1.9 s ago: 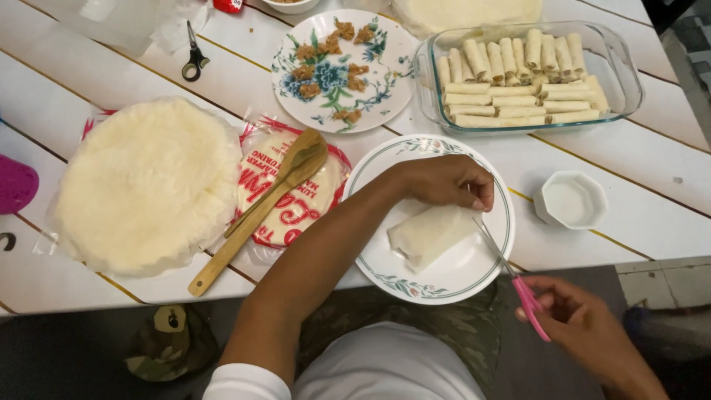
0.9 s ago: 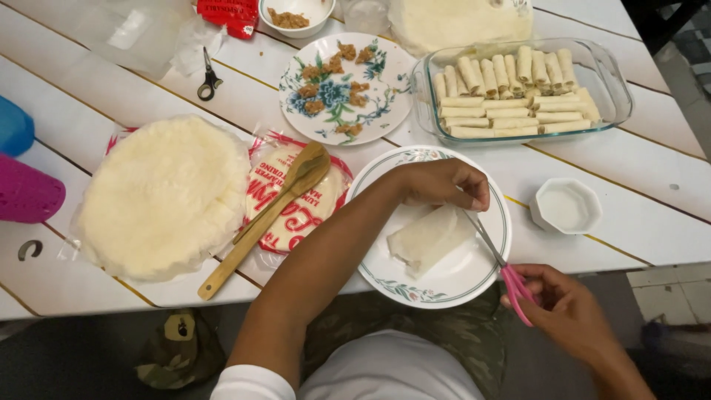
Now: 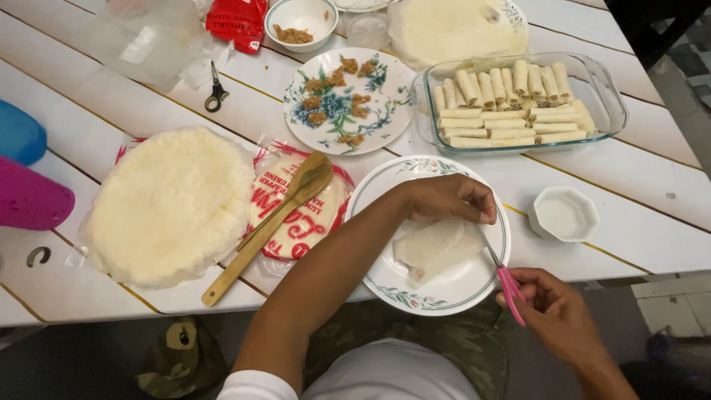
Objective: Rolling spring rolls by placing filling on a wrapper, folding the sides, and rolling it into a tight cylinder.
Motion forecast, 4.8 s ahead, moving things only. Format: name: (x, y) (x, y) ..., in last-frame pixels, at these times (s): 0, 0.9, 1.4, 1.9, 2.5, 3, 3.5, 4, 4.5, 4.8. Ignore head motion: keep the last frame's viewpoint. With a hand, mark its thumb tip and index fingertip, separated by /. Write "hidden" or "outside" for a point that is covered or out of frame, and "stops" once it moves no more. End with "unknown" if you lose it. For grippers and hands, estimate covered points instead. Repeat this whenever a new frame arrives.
pink-handled scissors: (501, 270) (505, 277) (624, 264) (637, 224) (616, 219) (606, 219) stops
folded spring roll wrapper with filling: (435, 248) (436, 249) (439, 248) (439, 248) (439, 248) (437, 257) (415, 243) (410, 230) stops
left hand: (488, 223)/(491, 221) (489, 197)/(488, 198) (518, 180)/(520, 176) (577, 177)/(621, 166) (422, 229)/(425, 212) (415, 255)/(419, 245) (391, 247)/(396, 240) (388, 250)/(392, 236) (396, 251)/(399, 235) (399, 253)/(401, 235)
right hand: (508, 297)/(506, 275) (518, 306)/(513, 282) (612, 295)/(622, 278) (634, 241)/(662, 245) (612, 245)/(642, 237) (464, 284)/(469, 274) (430, 268)/(436, 252) (424, 253)/(425, 237) (430, 250)/(422, 229) (430, 245)/(422, 222)

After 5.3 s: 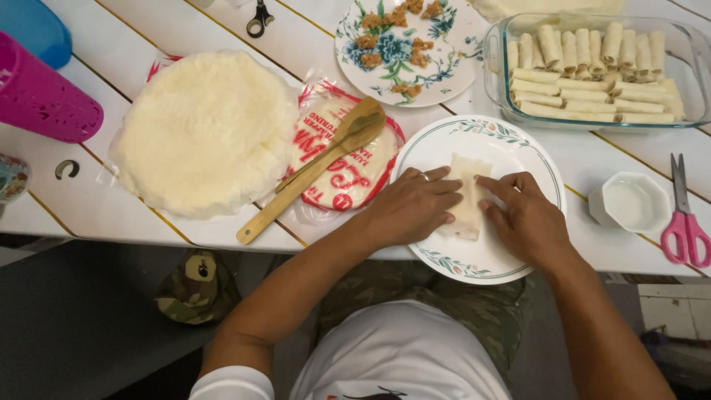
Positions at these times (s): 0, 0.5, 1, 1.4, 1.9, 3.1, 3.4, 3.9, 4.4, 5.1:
left hand: (453, 218)/(458, 200) (454, 217)/(464, 194) (455, 217)/(466, 204) (454, 214)/(464, 201) (456, 221)/(455, 210) (445, 218)/(459, 216) (447, 211)/(466, 207) (456, 221)/(468, 213) (454, 226)/(468, 211) (464, 239)/(473, 217)
right hand: (488, 204)/(481, 180) (483, 227)/(488, 205) (484, 228)/(478, 217) (487, 228)/(473, 222) (489, 216)/(476, 207) (475, 216)/(470, 203) (478, 217)/(471, 212) (481, 214)/(472, 208) (580, 229)/(591, 203) (605, 221)/(616, 206)

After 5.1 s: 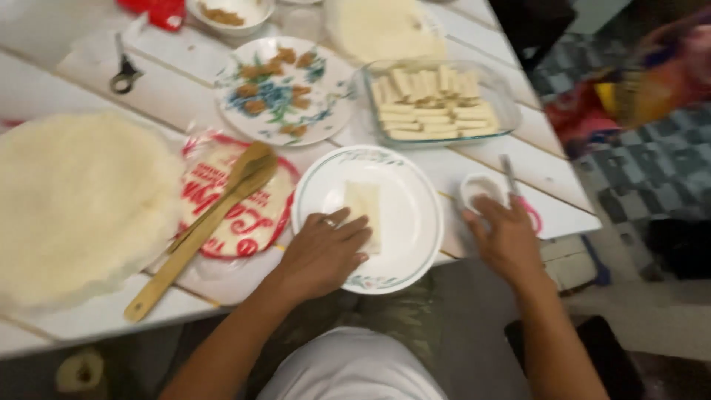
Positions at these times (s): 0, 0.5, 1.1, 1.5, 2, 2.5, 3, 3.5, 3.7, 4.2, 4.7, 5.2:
right hand: (468, 217)/(473, 204) (471, 222)/(479, 206) (397, 246)/(378, 212) (369, 219)/(348, 185) (365, 214)/(348, 190) (389, 221)/(378, 186) (380, 242)/(370, 208) (375, 220)/(367, 186) (379, 217)/(374, 185) (379, 262)/(365, 225) (379, 254)/(370, 214) (408, 236)/(407, 206)

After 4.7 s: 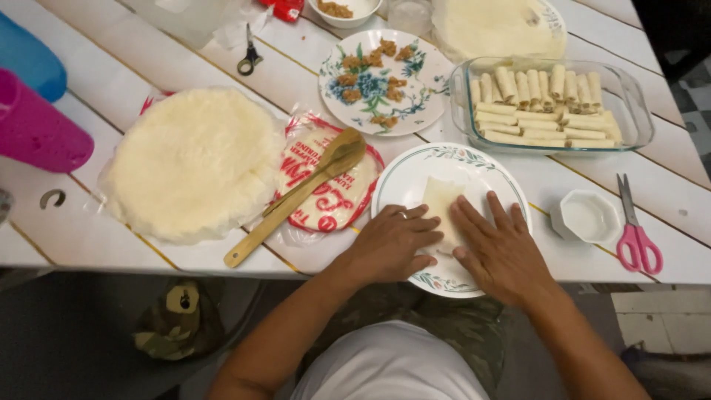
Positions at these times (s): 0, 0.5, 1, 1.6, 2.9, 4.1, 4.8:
left hand: (434, 262)/(440, 239) (434, 262)/(443, 239) (431, 265)/(441, 238) (432, 266)/(441, 240) (431, 266)/(438, 241) (403, 249)/(436, 221) (402, 247)/(435, 223)
right hand: (455, 252)/(451, 211) (491, 240)/(496, 208) (561, 243)/(581, 221) (572, 246)/(591, 222) (440, 230)/(433, 197) (424, 260)/(418, 250) (417, 253)/(419, 251)

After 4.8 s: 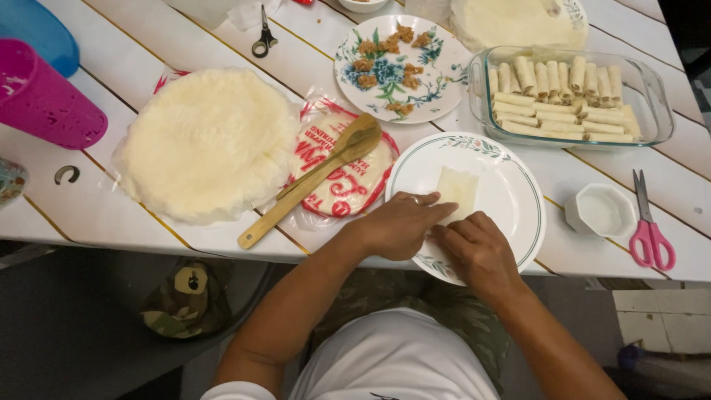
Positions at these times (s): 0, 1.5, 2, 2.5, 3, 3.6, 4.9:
left hand: (418, 230)/(452, 208) (418, 234)/(452, 229) (416, 233)/(452, 231) (417, 234)/(451, 230) (432, 241)/(437, 234) (438, 235)/(440, 231) (439, 217)/(444, 215)
right hand: (434, 236)/(435, 235) (461, 243)/(459, 241) (447, 249)/(453, 236) (445, 248)/(453, 232) (459, 244)/(456, 235) (462, 240)/(458, 233) (474, 225)/(470, 214)

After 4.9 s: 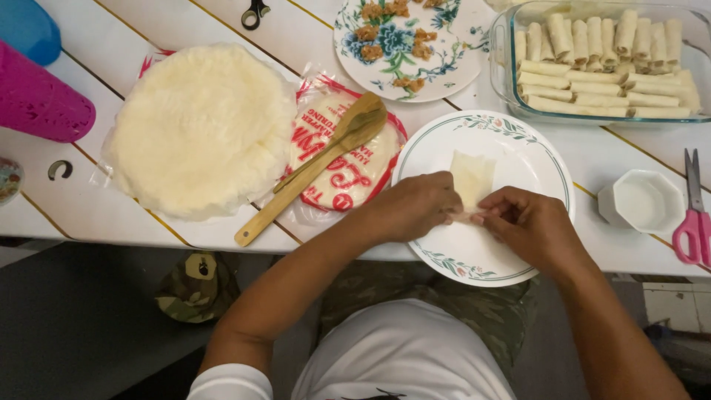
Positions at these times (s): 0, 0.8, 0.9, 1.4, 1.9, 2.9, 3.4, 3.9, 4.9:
left hand: (447, 215)/(453, 212) (444, 218)/(451, 212) (446, 218)/(451, 211) (447, 211)/(449, 208) (447, 208)/(443, 208) (448, 205)/(454, 200) (449, 204)/(445, 204) (452, 203)/(447, 201) (453, 201)/(453, 196)

